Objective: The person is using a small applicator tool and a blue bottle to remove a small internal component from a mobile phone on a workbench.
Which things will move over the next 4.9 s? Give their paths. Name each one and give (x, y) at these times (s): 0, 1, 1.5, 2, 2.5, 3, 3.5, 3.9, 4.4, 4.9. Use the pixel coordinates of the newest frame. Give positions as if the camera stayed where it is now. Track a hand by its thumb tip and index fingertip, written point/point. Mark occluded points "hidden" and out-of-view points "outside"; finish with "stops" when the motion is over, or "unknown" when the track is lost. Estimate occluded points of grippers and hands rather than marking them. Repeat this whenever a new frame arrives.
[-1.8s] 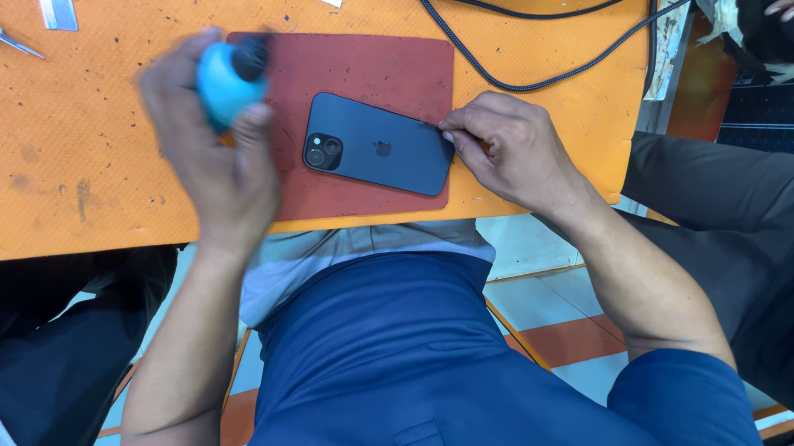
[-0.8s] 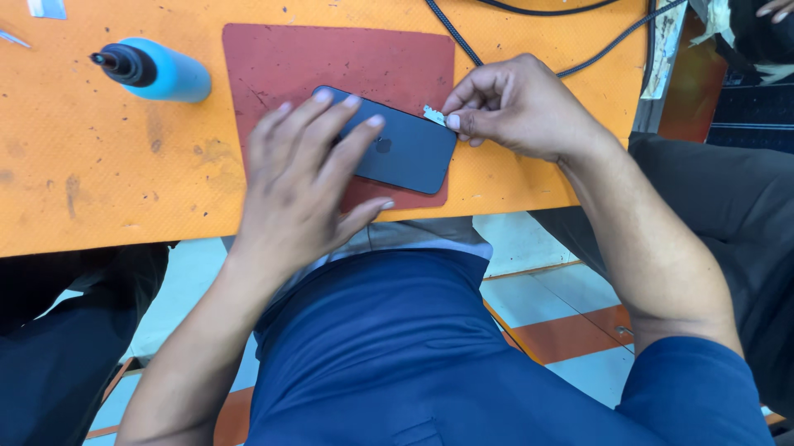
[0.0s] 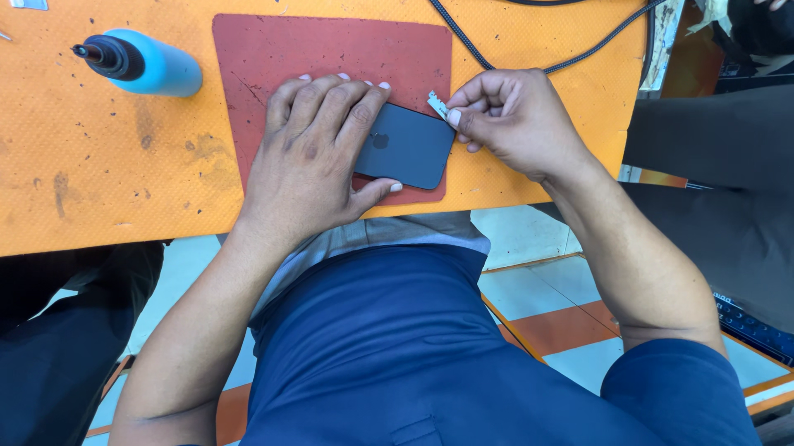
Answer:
dark iPhone: (378, 138) (378, 139) (379, 140) (380, 141) (379, 142) (379, 142) (383, 151) stops
small metal razor blade: (439, 107) (453, 104) (448, 108) (449, 113) (454, 116) (459, 118) (449, 101) (439, 94) (440, 99) (446, 99)
left hand: (395, 189)/(382, 85) (394, 189)/(380, 90) (395, 192)/(381, 92) (396, 192)/(382, 94) (396, 193)/(380, 92) (398, 192)/(377, 91) (413, 187)/(368, 108) (412, 190)/(366, 114) (413, 188)/(365, 114) (257, 144)/(125, 114)
right hand: (449, 116)/(449, 110) (458, 117)/(457, 117) (457, 120)/(455, 114) (460, 127)/(457, 121) (461, 133)/(462, 128) (462, 136)/(462, 133) (458, 113)/(457, 111) (448, 106)/(456, 96) (449, 96)/(459, 98) (455, 98)/(464, 97)

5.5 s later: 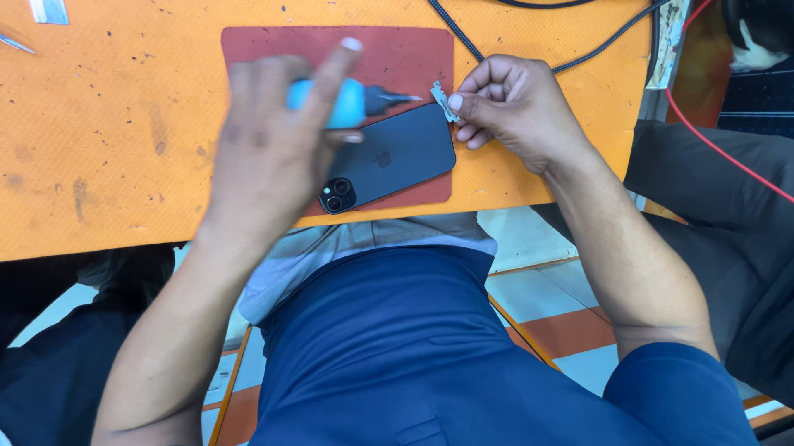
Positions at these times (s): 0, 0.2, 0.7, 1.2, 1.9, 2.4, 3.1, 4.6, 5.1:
blue squeeze bottle with black nozzle: (341, 103) (376, 100) (381, 86) (386, 93) (322, 98) (312, 104) stops
small metal razor blade: (443, 102) (441, 100) (443, 100) (446, 104) (445, 100) (442, 96) (448, 109) (451, 119) (451, 119)
left hand: (351, 129)/(333, 46) (370, 117)/(377, 59) (390, 100)/(400, 61) (379, 118)/(380, 71) (366, 116)/(310, 75) (364, 161)/(273, 112) (390, 195)/(351, 127) stops
right hand: (453, 99)/(461, 97) (455, 100)/(457, 96) (457, 101)/(457, 97) (456, 102)/(454, 98) (455, 106)/(455, 102) (451, 104)/(449, 92) (454, 117)/(453, 115) (456, 117)/(467, 115) (457, 118)/(462, 114)

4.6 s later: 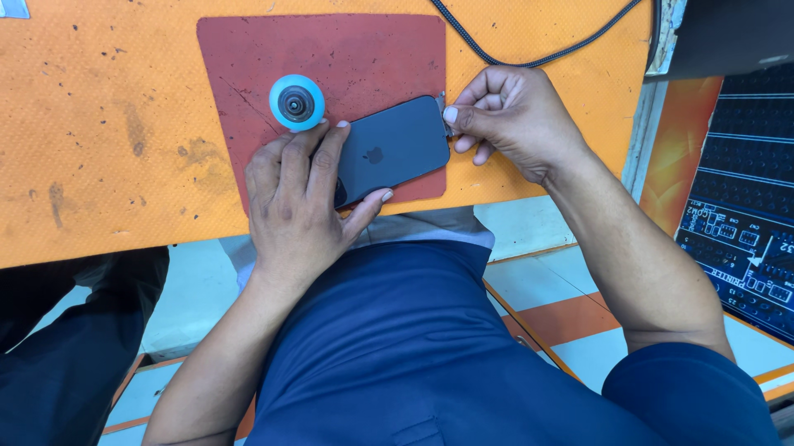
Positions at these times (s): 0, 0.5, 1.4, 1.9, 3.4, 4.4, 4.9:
dark iPhone: (373, 152) (374, 153) (374, 151) (374, 152) (363, 145) (375, 131) (382, 127)
small metal razor blade: (444, 114) (444, 114) (447, 111) (446, 115) (438, 101) (329, 55) outside
left hand: (383, 195)/(338, 127) (382, 194)/(339, 126) (382, 193)/(339, 126) (383, 193)/(338, 125) (378, 192)/(329, 128) (392, 218)/(397, 184) (398, 208)/(411, 162)
right hand: (449, 111)/(460, 109) (451, 112)/(455, 108) (450, 110)/(451, 108) (453, 121)/(454, 118) (442, 113)/(445, 98) (348, 45)/(343, 39) (369, 4)/(372, 8)

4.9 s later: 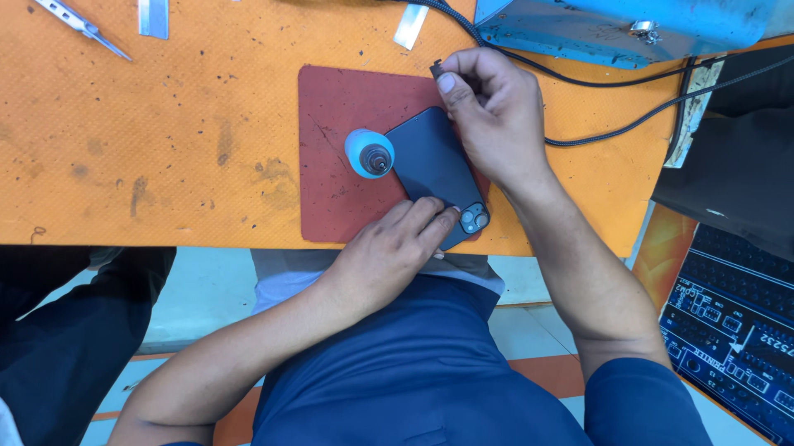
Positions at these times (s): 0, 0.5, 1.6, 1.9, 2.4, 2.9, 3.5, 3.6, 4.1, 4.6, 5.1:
blue squeeze bottle with black nozzle: (370, 154) (370, 154) (379, 174) (385, 178) (393, 176) (395, 179) (399, 165) (415, 153) (412, 152) (392, 120) (396, 112)
dark iPhone: (434, 175) (441, 176) (442, 175) (442, 175) (442, 173) (449, 175) (448, 174) (447, 177) (454, 175) (454, 168) (454, 168)
small metal razor blade: (438, 71) (458, 122) (460, 134) (459, 136) (454, 128) (459, 131) (459, 129) (454, 130) (444, 111) stops
left hand: (434, 247)/(453, 208) (458, 253)/(468, 226) (402, 187)/(374, 141) (414, 194)/(380, 148) (415, 197)/(387, 149) (413, 200)/(391, 152) (422, 190)/(398, 138) (430, 180)/(410, 125) (429, 186)/(415, 124) (379, 138)/(390, 92) (374, 124)/(397, 90)
right hand: (443, 77)/(443, 79) (470, 130)/(473, 116) (472, 147)/(470, 135) (472, 149)/(469, 135) (467, 141)/(464, 132) (465, 136)/(466, 133) (470, 138)/(471, 133) (467, 142)/(469, 136) (454, 118)/(456, 113) (456, 112)/(464, 114) (454, 110)/(461, 113)

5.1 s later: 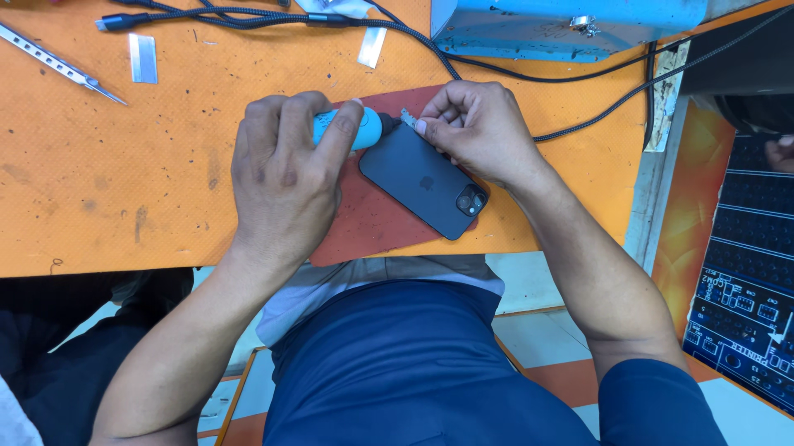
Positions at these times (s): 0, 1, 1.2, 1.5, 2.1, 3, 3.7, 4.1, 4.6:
blue squeeze bottle with black nozzle: (350, 129) (258, 93) stops
dark iPhone: (423, 178) (423, 178) (423, 178) (419, 174) (422, 174) (410, 172) (419, 167) (444, 168) (442, 168)
small metal razor blade: (411, 120) (414, 118) (413, 117) (409, 116) (407, 116) (411, 131) (429, 137) (453, 140) (447, 140)
left hand: (337, 143)/(350, 109) (309, 144)/(228, 110) (353, 180)/(317, 148) (409, 203)/(370, 120) (411, 217)/(376, 122) (404, 218)/(370, 122) (407, 207)/(369, 114) (431, 216)/(402, 115) (431, 223)/(431, 116)
right hand: (419, 123)/(426, 125) (420, 122)/(433, 118) (422, 123)/(434, 119) (417, 123)/(419, 117) (412, 120)/(427, 113) (422, 142)/(418, 134) (438, 145)/(462, 142) (461, 148)/(490, 147) (457, 150)/(455, 139)

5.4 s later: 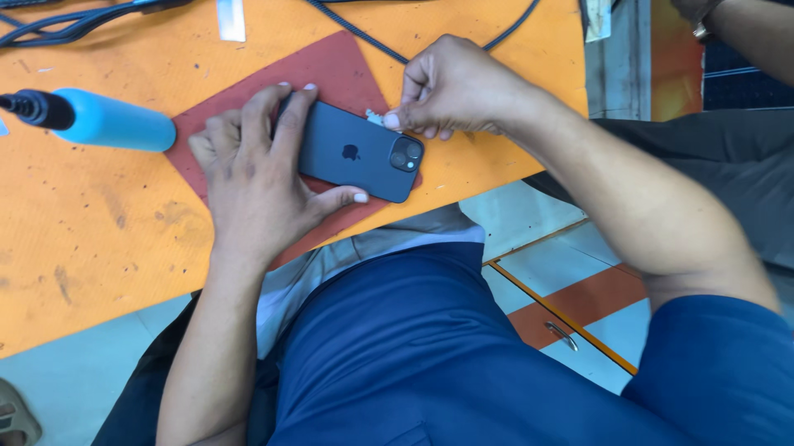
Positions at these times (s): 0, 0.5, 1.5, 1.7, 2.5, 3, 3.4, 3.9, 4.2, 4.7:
blue squeeze bottle with black nozzle: (105, 121) (105, 121) (105, 121) (105, 121) (217, 136) (302, 141) (301, 142) (227, 125) (207, 132) (207, 125)
dark iPhone: (346, 149) (335, 154) (316, 177) stops
small metal razor blade: (376, 118) (375, 122) (364, 132) (365, 125) (364, 123) (366, 122) (365, 122) (370, 132) (368, 125) (367, 120)
left hand: (357, 203)/(303, 95) (358, 208)/(297, 96) (357, 216)/(267, 144) (352, 214)/(266, 142) (242, 154)/(186, 106) (302, 152)/(310, 117) (302, 153)/(309, 122) (281, 134)/(219, 103) (262, 128)/(188, 112) (275, 148)/(159, 118)
right hand: (384, 123)/(412, 117) (384, 134)/(392, 126) (390, 125)/(377, 122) (383, 118)/(383, 109) (379, 118)/(386, 109) (376, 118)/(384, 110) (377, 119)/(384, 111) (386, 126)/(385, 118) (381, 125)/(386, 120) (381, 119)/(401, 106)

